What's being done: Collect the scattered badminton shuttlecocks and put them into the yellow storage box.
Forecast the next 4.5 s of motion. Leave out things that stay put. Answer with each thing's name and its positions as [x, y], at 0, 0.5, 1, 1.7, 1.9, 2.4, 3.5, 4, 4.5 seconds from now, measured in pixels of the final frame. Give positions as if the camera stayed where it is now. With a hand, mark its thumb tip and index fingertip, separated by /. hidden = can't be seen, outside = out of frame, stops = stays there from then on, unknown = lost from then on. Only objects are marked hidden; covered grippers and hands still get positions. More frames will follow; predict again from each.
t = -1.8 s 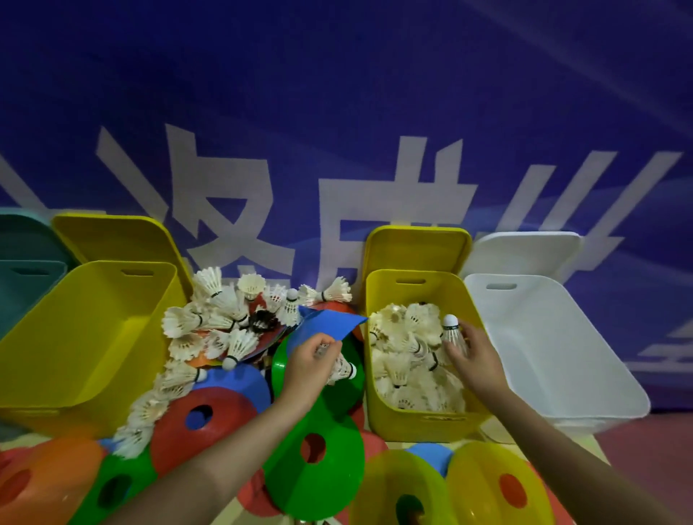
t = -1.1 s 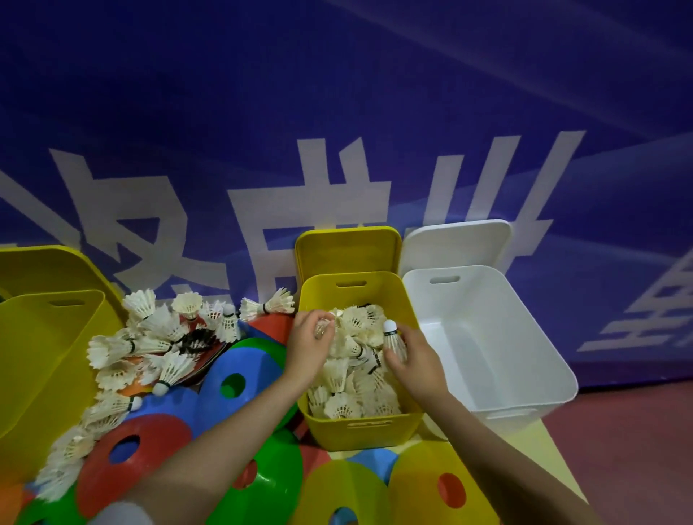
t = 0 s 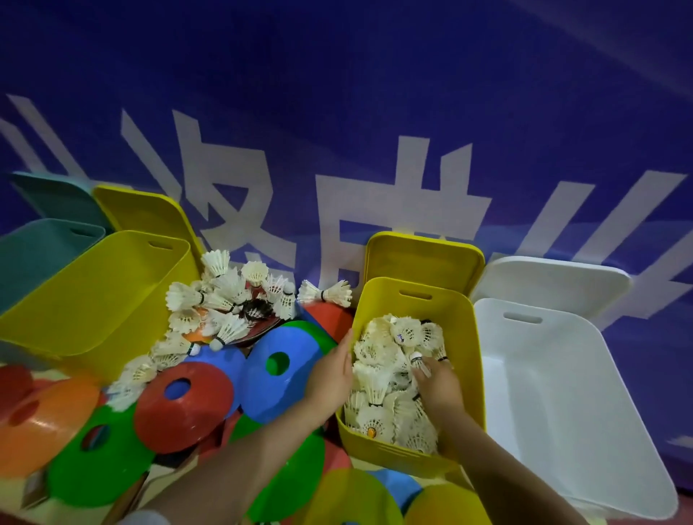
white shuttlecock: [230, 331] [230, 331] [230, 331] [215, 318] [219, 317] [340, 342] [386, 344] hidden hidden
white shuttlecock: [285, 303] [285, 303] [285, 303] [283, 292] [298, 296] [437, 364] [446, 379] [431, 328] hidden
left hand: [351, 352]/[351, 323] [313, 326]/[320, 313] [238, 319]/[236, 301] [215, 325]/[218, 296] [221, 325]/[226, 292] [343, 355]/[346, 313] [385, 344]/[391, 316] [344, 338]/[347, 316] [348, 338]/[351, 317]
right hand: [415, 369]/[422, 359] [379, 326]/[392, 311] [290, 298]/[299, 285] [283, 287]/[290, 289] [299, 290]/[306, 290] [423, 363]/[433, 359] [438, 379]/[447, 361] [430, 329]/[435, 325] [429, 332]/[432, 324]

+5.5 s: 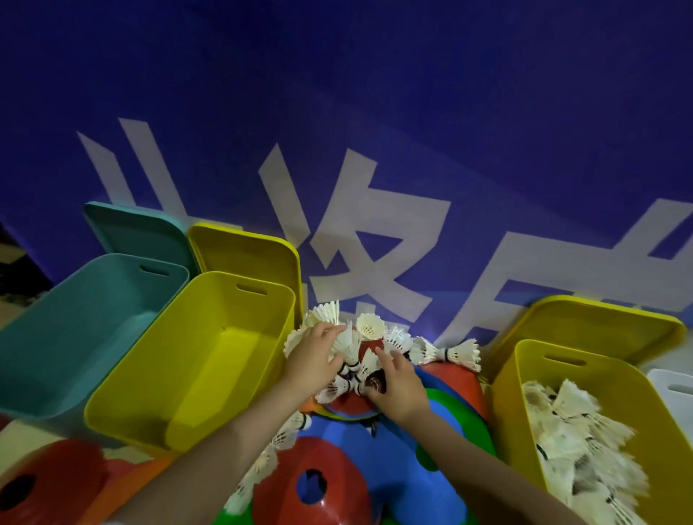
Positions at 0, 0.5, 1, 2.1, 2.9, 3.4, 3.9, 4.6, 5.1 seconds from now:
white shuttlecock: [326, 315] [335, 323] [325, 342] [573, 412] [540, 384] [539, 370] stops
black shuttlecock: [375, 382] [378, 382] [411, 387] [689, 464] [684, 457] [673, 474] [643, 507] [671, 508] [671, 508]
left hand: [341, 348]/[345, 321] [341, 326]/[336, 297] [329, 356]/[328, 330] [585, 429]/[561, 402] [548, 379]/[535, 378] [562, 420]/[558, 385] [540, 438]/[531, 401] [409, 366]/[407, 344] [366, 340]/[347, 306]
right hand: [364, 384]/[378, 346] [371, 387]/[378, 364] [405, 394]/[414, 371] [679, 477]/[674, 452] [673, 459]/[666, 431] [667, 479]/[655, 459] [650, 504]/[643, 493] [508, 394]/[508, 368] [456, 353]/[484, 338]

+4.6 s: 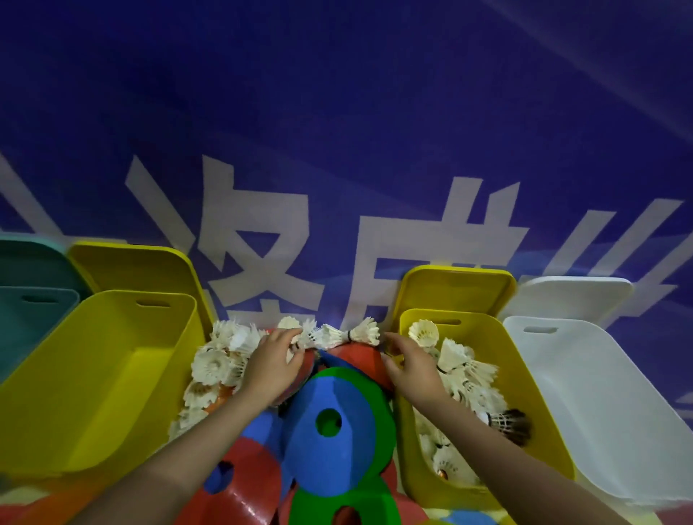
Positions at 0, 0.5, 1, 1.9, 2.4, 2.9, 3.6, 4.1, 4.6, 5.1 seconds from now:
white shuttlecock: hidden [256, 334] [242, 335] [441, 375] [448, 384] [455, 398] [440, 392] stops
white shuttlecock: [364, 332] [362, 330] [358, 335] [518, 376] [507, 386] [503, 387] [451, 376] hidden hidden hidden
left hand: [301, 347]/[300, 329] [268, 333]/[250, 305] [251, 331]/[240, 323] [445, 372]/[434, 362] [452, 383]/[448, 366] [452, 387]/[437, 407] [403, 367]/[398, 341] [403, 364]/[399, 341] [380, 355]/[375, 335] [261, 354]/[253, 330]
right hand: [383, 354]/[385, 333] [353, 331]/[378, 315] [347, 334]/[365, 324] [520, 387]/[529, 371] [516, 397]/[521, 373] [514, 400]/[517, 374] [452, 377]/[452, 365] [460, 375]/[455, 361] [448, 356]/[444, 340] [315, 347]/[317, 329]

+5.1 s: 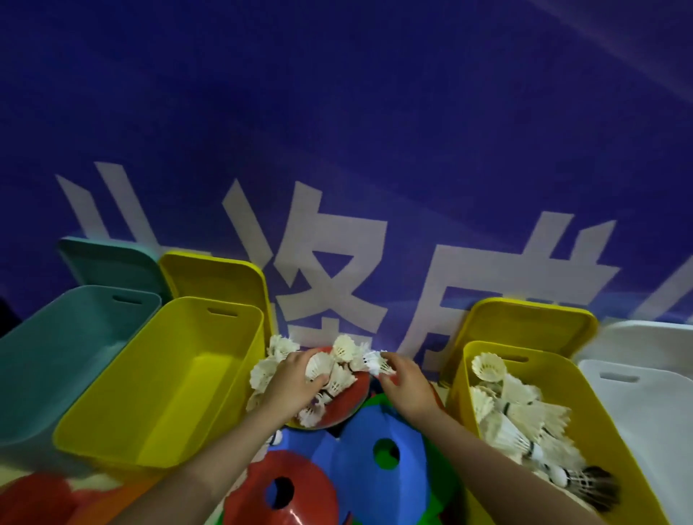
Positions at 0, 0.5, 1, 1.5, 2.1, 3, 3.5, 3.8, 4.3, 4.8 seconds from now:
white shuttlecock: [318, 367] [324, 364] [321, 363] [323, 361] [448, 399] [524, 473] [512, 483] [524, 493] hidden hidden
white shuttlecock: [368, 359] [362, 355] [365, 359] [387, 359] [567, 416] [570, 459] [562, 464] [566, 465] hidden hidden
left hand: [326, 373]/[318, 347] [331, 369]/[329, 335] [327, 365]/[325, 341] [334, 363]/[330, 340] [463, 406]/[455, 377] [552, 486]/[547, 450] [530, 498]/[531, 472] [554, 494]/[544, 474] [458, 414]/[466, 403] [325, 396]/[313, 377]
right hand: [380, 371]/[381, 353] [350, 360]/[369, 346] [352, 366]/[372, 353] [384, 362]/[398, 346] [560, 423]/[578, 402] [578, 454]/[565, 436] [572, 483]/[558, 463] [573, 475]/[558, 450] [518, 417]/[510, 399] [412, 372]/[409, 360]

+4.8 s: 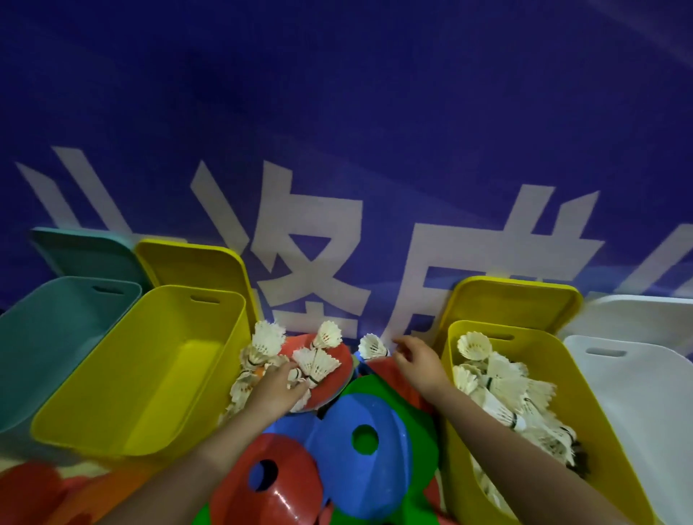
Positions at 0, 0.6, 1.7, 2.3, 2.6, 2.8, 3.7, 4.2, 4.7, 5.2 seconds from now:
white shuttlecock: [298, 392] [302, 391] [290, 407] [446, 408] [511, 437] [519, 454] [526, 467] [530, 474] hidden hidden
white shuttlecock: [371, 347] [366, 354] [378, 353] [568, 401] [584, 434] [584, 432] [582, 472] [563, 474] hidden hidden
left hand: [308, 380]/[296, 361] [314, 385]/[310, 378] [298, 418]/[297, 388] [450, 417]/[448, 385] [509, 447]/[517, 419] [519, 459]/[532, 439] [525, 460]/[522, 440] [524, 453]/[518, 437] [477, 411]/[481, 395] [277, 417]/[279, 395]
right hand: [395, 354]/[392, 342] [365, 359]/[369, 341] [361, 363]/[377, 324] [563, 409]/[579, 396] [581, 443]/[599, 417] [582, 441]/[598, 412] [599, 498]/[586, 460] [583, 490]/[569, 470] [551, 422]/[542, 406] [393, 403]/[387, 383]

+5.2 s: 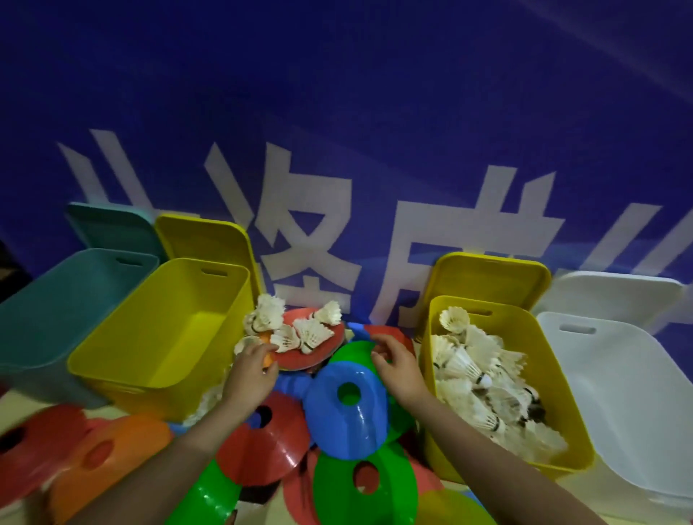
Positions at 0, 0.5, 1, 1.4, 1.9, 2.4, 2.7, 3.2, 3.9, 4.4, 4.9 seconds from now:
white shuttlecock: [267, 315] [267, 315] [267, 315] [265, 354] [307, 331] [467, 376] [495, 386] hidden hidden hidden hidden
white shuttlecock: [285, 338] [285, 338] [287, 358] [294, 359] [380, 319] [544, 380] [561, 363] [507, 329] [495, 326] stops
left hand: [273, 367]/[274, 350] [256, 355]/[241, 323] [264, 344]/[262, 347] [274, 360]/[258, 340] [309, 342]/[304, 321] [468, 385]/[471, 362] [499, 393]/[502, 380] [497, 402]/[500, 376] [424, 355]/[426, 342] [295, 340]/[300, 324] [292, 323]/[297, 307]
right hand: [373, 356]/[369, 340] [293, 342]/[300, 319] [282, 336]/[293, 345] [282, 352]/[289, 352] [376, 312]/[375, 311] [542, 378]/[548, 370] [559, 362]/[564, 355] [510, 328]/[511, 320] [497, 316]/[503, 303] [368, 327]/[366, 322] [314, 337]/[304, 323]

